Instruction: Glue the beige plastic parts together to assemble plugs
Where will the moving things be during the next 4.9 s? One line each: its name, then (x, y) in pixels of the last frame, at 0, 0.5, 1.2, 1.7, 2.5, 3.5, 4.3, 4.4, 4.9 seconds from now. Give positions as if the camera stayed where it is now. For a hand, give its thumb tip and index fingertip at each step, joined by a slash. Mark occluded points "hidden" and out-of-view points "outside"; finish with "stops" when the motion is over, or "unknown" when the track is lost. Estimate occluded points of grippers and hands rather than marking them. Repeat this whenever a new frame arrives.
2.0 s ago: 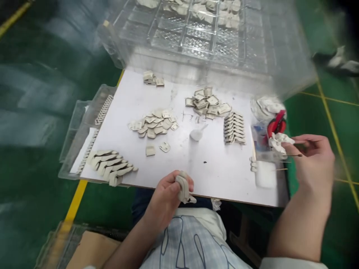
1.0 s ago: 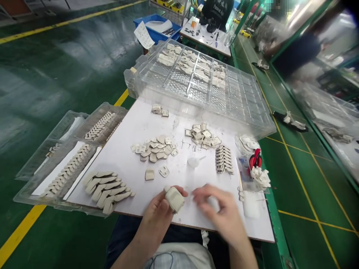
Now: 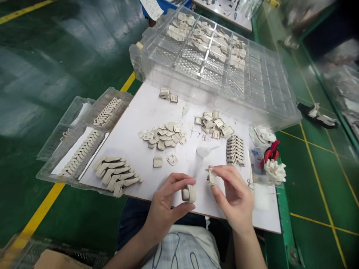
beige plastic body with knob: (189, 194) (196, 203) (180, 186) (179, 183) (179, 183) (179, 184) (175, 183) (176, 185) (190, 190)
beige slotted base piece: (211, 176) (204, 180) (191, 176) (191, 177) (192, 177) (191, 178) (189, 177) (190, 179) (204, 186)
white glue bottle: (202, 153) (202, 153) (204, 154) (234, 155) (225, 172) (227, 171) (208, 150) stops
thin metal needle: (268, 185) (268, 185) (268, 185) (268, 185) (268, 185) (268, 185) (268, 185) (268, 185) (279, 184)
left hand: (197, 203)/(195, 184) (202, 214)/(202, 193) (178, 188)/(186, 179) (177, 184)/(187, 178) (177, 183)/(187, 177) (175, 185)/(186, 179) (170, 183)/(182, 177) (168, 184)/(178, 177) (185, 181)/(194, 180)
right hand: (212, 185)/(211, 172) (204, 187)/(207, 173) (204, 156)/(207, 157) (246, 145)/(229, 156) (219, 161)/(220, 178) (223, 160)/(222, 178) (202, 152)/(202, 147) (201, 153)/(202, 147) (292, 177)/(294, 184)

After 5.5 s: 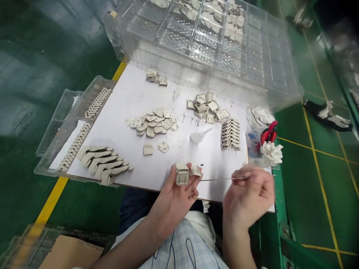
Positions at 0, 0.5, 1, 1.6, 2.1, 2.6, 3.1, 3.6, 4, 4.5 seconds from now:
beige plastic body with knob: (182, 174) (182, 174) (180, 174) (183, 177) (188, 212) (173, 174) (176, 174) (177, 172) (184, 167) (183, 180)
beige slotted base piece: (195, 171) (196, 171) (194, 170) (197, 173) (204, 194) (193, 180) (187, 180) (185, 179) (182, 181) (182, 197)
thin metal needle: (223, 179) (213, 174) (274, 174) (264, 167) stops
left hand: (176, 164)/(189, 165) (175, 164)/(189, 165) (175, 165)/(188, 164) (177, 167)/(188, 167) (179, 223)/(202, 208) (171, 176)/(177, 165) (181, 180)/(180, 166) (184, 180)/(178, 163) (178, 177)/(184, 178) (179, 189)/(186, 188)
right hand: (261, 170)/(252, 182) (228, 166)/(223, 175) (322, 182)/(308, 189) (309, 174)/(305, 172) (211, 181)/(195, 184) (191, 188)/(195, 171) (186, 187)/(188, 170) (184, 184)/(187, 171) (184, 182)/(185, 172) (181, 196)/(187, 179)

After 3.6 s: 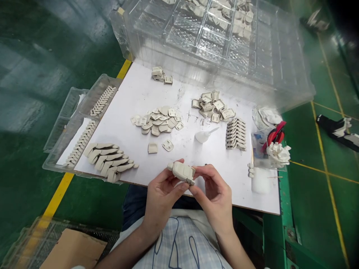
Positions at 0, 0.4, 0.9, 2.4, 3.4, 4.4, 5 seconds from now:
beige plastic body with knob: (182, 171) (189, 166) (189, 179) (199, 177) (146, 188) (136, 176) (136, 189)
beige slotted base piece: (190, 179) (187, 180) (188, 196) (195, 196) (131, 191) (126, 180) (123, 196)
left hand: (189, 179)/(182, 162) (183, 176)/(190, 177) (184, 189)/(192, 188) (193, 187)/(198, 190) (134, 188)/(139, 181) (128, 184)/(128, 170) (122, 181)/(118, 177)
right hand: (189, 183)/(192, 170) (189, 181)/(190, 171) (187, 195)/(193, 178) (202, 192)/(196, 182) (191, 183)/(186, 172) (150, 177)/(135, 174) (147, 186)/(143, 187)

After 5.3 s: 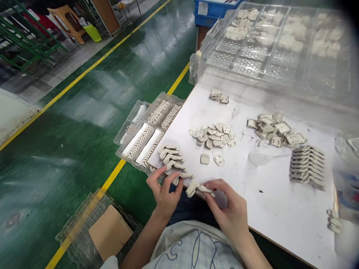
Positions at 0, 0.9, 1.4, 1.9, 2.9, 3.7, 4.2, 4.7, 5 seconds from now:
beige plastic body with knob: (202, 189) (184, 176) (184, 175) (186, 168) (190, 167) stops
beige slotted base piece: (191, 191) (176, 179) (177, 178) (180, 172) stops
white glue bottle: (259, 158) (259, 158) (259, 158) (259, 158) (259, 158) (259, 158) (259, 158) (316, 186) (313, 191)
beige plastic body with knob: (307, 180) (307, 180) (307, 180) (307, 180) (288, 202) (262, 221) (238, 189) stops
beige plastic body with knob: (307, 174) (307, 174) (307, 174) (307, 174) (295, 197) (276, 197) stops
left hand: (179, 174)/(178, 174) (178, 182)/(168, 171) (181, 177)/(161, 159) (183, 169)/(169, 148) (199, 197)/(206, 190) (256, 203)/(276, 227) (234, 180)/(244, 185) (236, 182)/(245, 184) (236, 183)/(244, 183)
right hand: (208, 191)/(207, 190) (191, 177)/(188, 177) (191, 177)/(188, 174) (195, 173)/(190, 169) (298, 201)/(289, 191) (275, 226)/(274, 229) (258, 164)/(266, 162) (318, 186)/(301, 184) (317, 176)/(303, 193)

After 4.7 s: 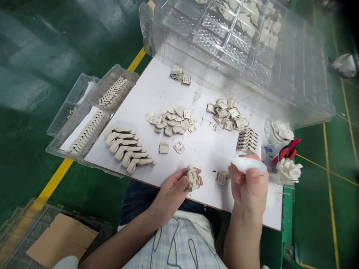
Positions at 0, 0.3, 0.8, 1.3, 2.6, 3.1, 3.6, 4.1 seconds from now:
white glue bottle: (250, 165) (248, 170) (237, 176) (237, 176) (241, 182) (242, 183) (242, 182) (222, 141)
right hand: (252, 167)/(241, 165) (252, 158)/(241, 173) (235, 162)/(230, 184) (235, 162)/(228, 183) (238, 169)/(233, 190) (238, 171)/(236, 192) (240, 168)/(236, 189) (217, 143)/(217, 141)

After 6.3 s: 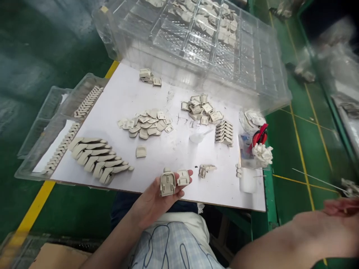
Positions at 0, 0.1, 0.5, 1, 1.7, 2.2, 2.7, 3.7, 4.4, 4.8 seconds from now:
thin metal needle: hidden hidden (205, 169) (203, 176) (292, 173) (256, 171) stops
beige plastic body with knob: (167, 184) (168, 184) (168, 185) (168, 185) (166, 183) (173, 224) (159, 245) (165, 182) (173, 183) (174, 184)
flat beige cover plate: (183, 178) (184, 178) (184, 179) (184, 178) (179, 177) (187, 198) (182, 214) (171, 183) (174, 185) (175, 187)
left hand: (160, 174)/(178, 177) (161, 174)/(178, 176) (160, 174)/(177, 177) (159, 177)/(177, 177) (155, 174)/(172, 175) (164, 221)/(185, 214) (143, 258)/(169, 237) (165, 187)/(170, 172) (169, 186)/(175, 186) (171, 187)/(173, 193)

